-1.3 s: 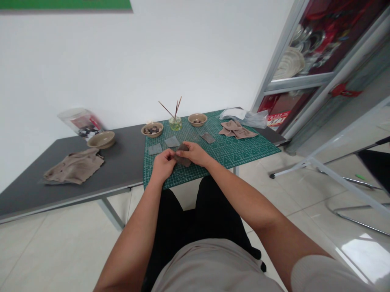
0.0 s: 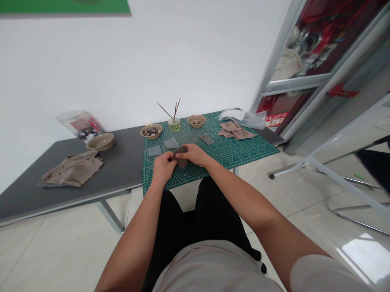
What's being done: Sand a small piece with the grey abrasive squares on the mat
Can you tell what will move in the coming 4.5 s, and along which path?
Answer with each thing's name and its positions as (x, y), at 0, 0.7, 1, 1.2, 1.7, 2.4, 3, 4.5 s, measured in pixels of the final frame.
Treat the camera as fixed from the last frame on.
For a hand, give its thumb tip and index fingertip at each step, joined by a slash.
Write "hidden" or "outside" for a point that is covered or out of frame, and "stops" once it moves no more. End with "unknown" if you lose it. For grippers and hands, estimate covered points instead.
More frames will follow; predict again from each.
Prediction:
right hand: (174, 157)/(178, 155) (176, 154)/(184, 152) (175, 158)/(184, 153) (177, 155)/(186, 151) (176, 156)/(185, 152) (175, 158)/(184, 153) (176, 159)/(184, 152) (180, 149)/(187, 145)

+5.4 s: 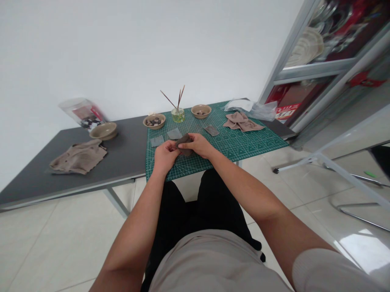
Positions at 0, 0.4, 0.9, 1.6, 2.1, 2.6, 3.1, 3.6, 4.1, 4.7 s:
right hand: (178, 147)/(181, 143) (182, 139)/(183, 137) (180, 142)/(182, 140) (180, 145)/(186, 142) (182, 141)/(185, 136) (181, 144)/(181, 141) stops

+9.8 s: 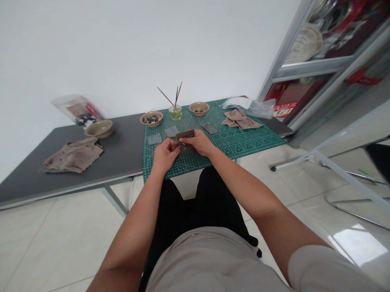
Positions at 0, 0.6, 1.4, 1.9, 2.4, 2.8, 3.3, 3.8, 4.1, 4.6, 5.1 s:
grey-brown sandpaper square: (186, 138) (186, 138) (185, 138) (186, 138) (185, 139) (186, 139) (186, 139) (189, 134) (192, 144) stops
small thin dark wooden piece: hidden hidden hidden (175, 142) (174, 143) (174, 143) (173, 144) (170, 143) (168, 141) (174, 143) (194, 137)
left hand: (180, 148)/(177, 148) (179, 147)/(176, 146) (180, 147)/(176, 147) (179, 148)/(177, 147) (179, 147)/(176, 147) (179, 147)/(175, 146) (179, 147)/(175, 146) (176, 146)/(173, 144) (174, 144)/(170, 140) (176, 146)/(171, 144) (178, 145)/(176, 142)
right hand: (179, 141)/(179, 138) (179, 141)/(179, 137) (179, 142)/(179, 138) (179, 142)/(179, 138) (179, 142)/(179, 138) (179, 143)/(180, 139) (179, 141)/(181, 137) (187, 132)/(185, 131) (191, 147)/(189, 140) (174, 145)/(173, 141) (189, 140)/(192, 137)

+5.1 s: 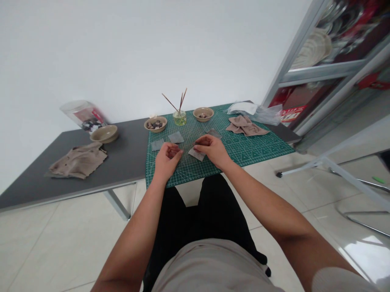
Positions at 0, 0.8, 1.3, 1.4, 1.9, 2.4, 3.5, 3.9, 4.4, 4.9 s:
grey-brown sandpaper square: (196, 153) (196, 156) (194, 156) (195, 155) (189, 157) (189, 157) (192, 156) stops
small thin dark wooden piece: (199, 144) (211, 145) (211, 145) (211, 143) (195, 154) (193, 153) (199, 153) stops
left hand: (183, 152)/(180, 149) (192, 158)/(193, 158) (192, 158)/(193, 152) (191, 157)/(194, 152) (190, 157)/(190, 151) (188, 157)/(191, 151) (194, 159)/(194, 151) (190, 159)/(196, 152) (195, 157)/(195, 155) (195, 157)/(193, 151)
right hand: (193, 147)/(197, 144) (210, 147)/(208, 144) (210, 147)/(208, 142) (210, 146)/(206, 142) (193, 155)/(191, 154) (192, 156)/(192, 157) (198, 154)/(196, 154) (199, 156)/(196, 155) stops

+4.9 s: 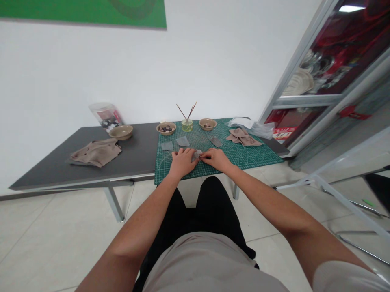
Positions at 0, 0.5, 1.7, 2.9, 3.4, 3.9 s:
left hand: (199, 159)/(197, 153) (199, 158)/(194, 153) (189, 156)/(191, 154) (198, 160)/(194, 156) stops

